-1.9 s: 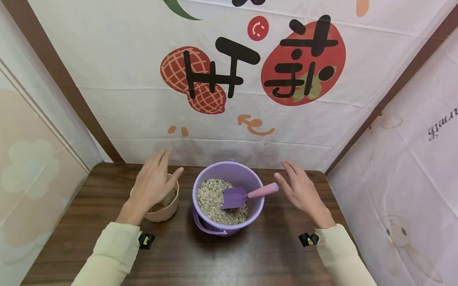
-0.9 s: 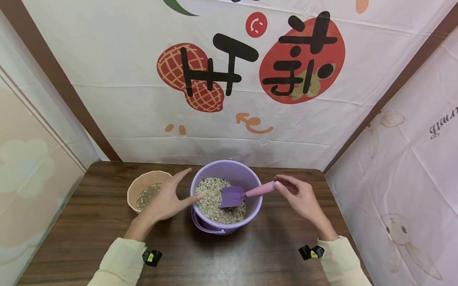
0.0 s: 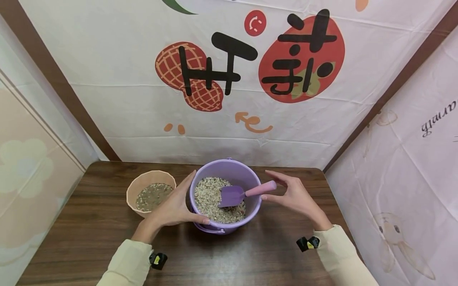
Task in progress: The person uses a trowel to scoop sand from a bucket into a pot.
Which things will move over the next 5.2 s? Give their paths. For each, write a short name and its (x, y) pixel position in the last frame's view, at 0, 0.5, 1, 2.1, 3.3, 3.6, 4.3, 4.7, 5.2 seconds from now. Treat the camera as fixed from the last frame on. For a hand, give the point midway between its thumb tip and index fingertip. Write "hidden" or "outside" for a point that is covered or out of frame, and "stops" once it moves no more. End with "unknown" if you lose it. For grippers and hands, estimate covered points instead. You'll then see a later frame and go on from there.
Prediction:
right hand: (254, 185) (247, 183) (246, 186) (242, 196) (253, 192) (250, 194) (241, 193) (237, 192) (236, 192)

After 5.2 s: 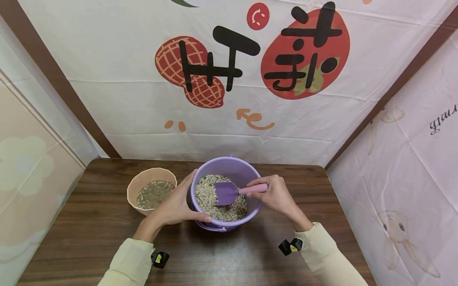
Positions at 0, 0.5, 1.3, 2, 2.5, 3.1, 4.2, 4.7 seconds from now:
purple trowel with pink handle: (238, 191) (236, 191) (241, 184) (254, 185) (254, 185) stops
right hand: (237, 191) (236, 191) (245, 185) (259, 187) (259, 188) stops

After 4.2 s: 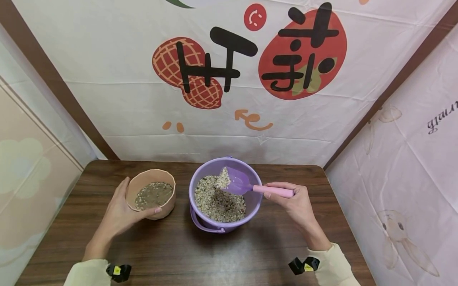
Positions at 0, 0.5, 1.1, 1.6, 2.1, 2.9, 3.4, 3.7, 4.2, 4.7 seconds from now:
purple trowel with pink handle: (252, 188) (250, 188) (237, 184) (220, 180) (204, 179) (183, 179) (175, 177) (171, 177) (168, 177) (165, 178)
right hand: (257, 189) (255, 190) (243, 186) (225, 182) (208, 180) (185, 178) (176, 174) (170, 175) (167, 173) (165, 173)

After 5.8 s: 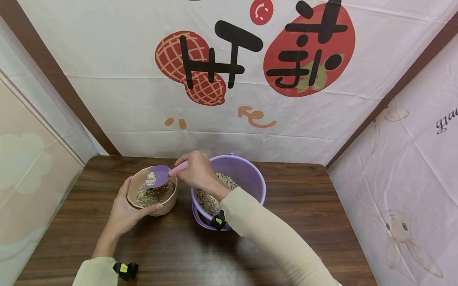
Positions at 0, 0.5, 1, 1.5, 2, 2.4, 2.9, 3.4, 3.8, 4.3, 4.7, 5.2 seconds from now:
purple trowel with pink handle: (168, 174) (167, 173) (171, 174) (171, 172) (183, 171) (198, 169) (219, 170) (239, 181) (246, 185) stops
right hand: (168, 168) (160, 170) (167, 168) (171, 168) (184, 169) (199, 169) (222, 172) (241, 181) (248, 186) stops

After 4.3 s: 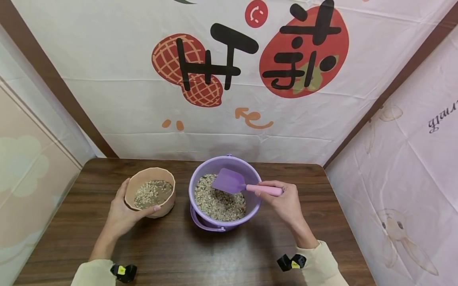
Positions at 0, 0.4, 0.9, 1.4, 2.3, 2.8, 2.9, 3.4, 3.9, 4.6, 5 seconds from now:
purple trowel with pink handle: (245, 187) (245, 187) (245, 186) (245, 187) (249, 185) (247, 182) (245, 180) (236, 178) (232, 186) (231, 194) (231, 194)
left hand: (133, 190) (133, 190) (136, 186) (176, 188) unknown
right hand: (247, 188) (247, 189) (247, 188) (248, 188) (250, 187) (245, 181) (242, 179) (233, 177) (231, 186) (231, 194) (232, 194)

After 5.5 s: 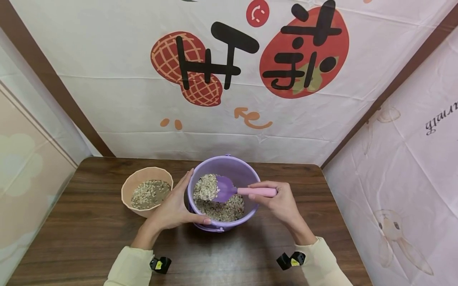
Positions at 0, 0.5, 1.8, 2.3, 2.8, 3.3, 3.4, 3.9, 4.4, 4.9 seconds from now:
purple trowel with pink handle: (236, 191) (246, 190) stops
right hand: (240, 192) (249, 192) stops

